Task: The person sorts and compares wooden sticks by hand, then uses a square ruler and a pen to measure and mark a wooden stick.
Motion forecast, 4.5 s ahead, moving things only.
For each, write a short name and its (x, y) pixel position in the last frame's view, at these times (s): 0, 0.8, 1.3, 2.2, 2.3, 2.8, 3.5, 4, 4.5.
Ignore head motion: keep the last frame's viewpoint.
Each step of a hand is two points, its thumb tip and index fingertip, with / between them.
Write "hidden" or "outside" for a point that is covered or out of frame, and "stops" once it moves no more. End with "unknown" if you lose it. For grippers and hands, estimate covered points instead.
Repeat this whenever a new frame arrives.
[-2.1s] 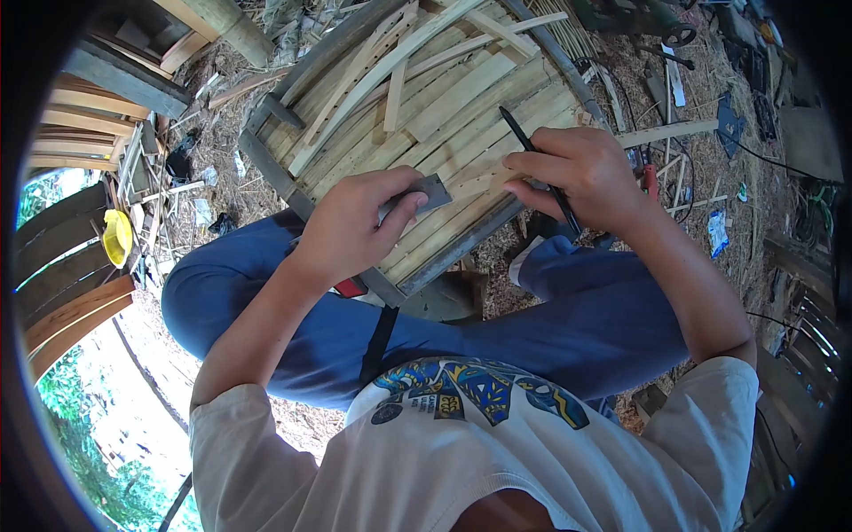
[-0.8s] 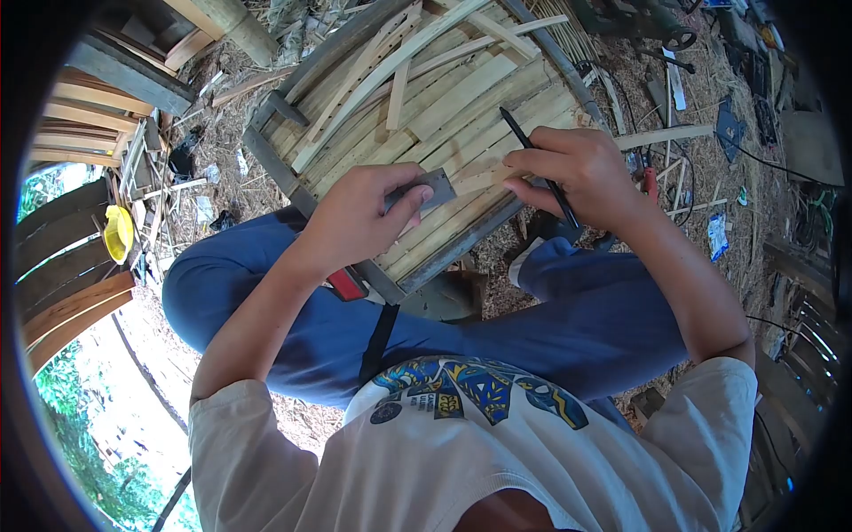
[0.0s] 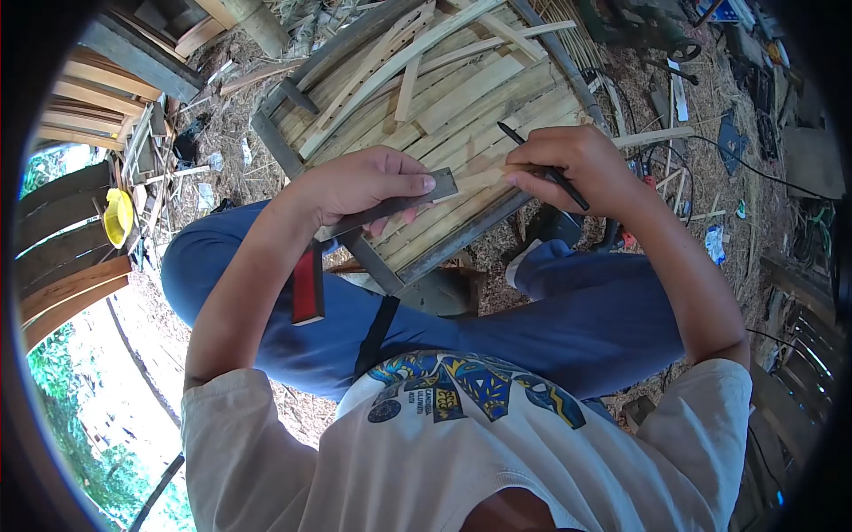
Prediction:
metal square ruler with red handle: (389, 205) (393, 197) (406, 176) (403, 150) (405, 152) (411, 162) (412, 164) (402, 172) (404, 170)
black pen: (543, 165) (544, 160) (539, 141) (524, 136) (523, 138) (524, 144) stops
thin wooden stick with drilled holes: (566, 156) (564, 152) (557, 137) (551, 138) stops
left hand: (436, 182)/(431, 205) (429, 173)/(429, 185) (420, 155)/(422, 166) (415, 141)/(407, 133) (417, 144)/(410, 135) (425, 155)/(426, 142) (425, 160)/(423, 149) (410, 175)/(426, 153) (412, 180)/(429, 153)
right hand: (517, 180)/(518, 169) (518, 176)/(522, 164) (515, 156)/(515, 142) (505, 156)/(497, 135) (503, 158)/(496, 137) (503, 164)/(498, 145) stops

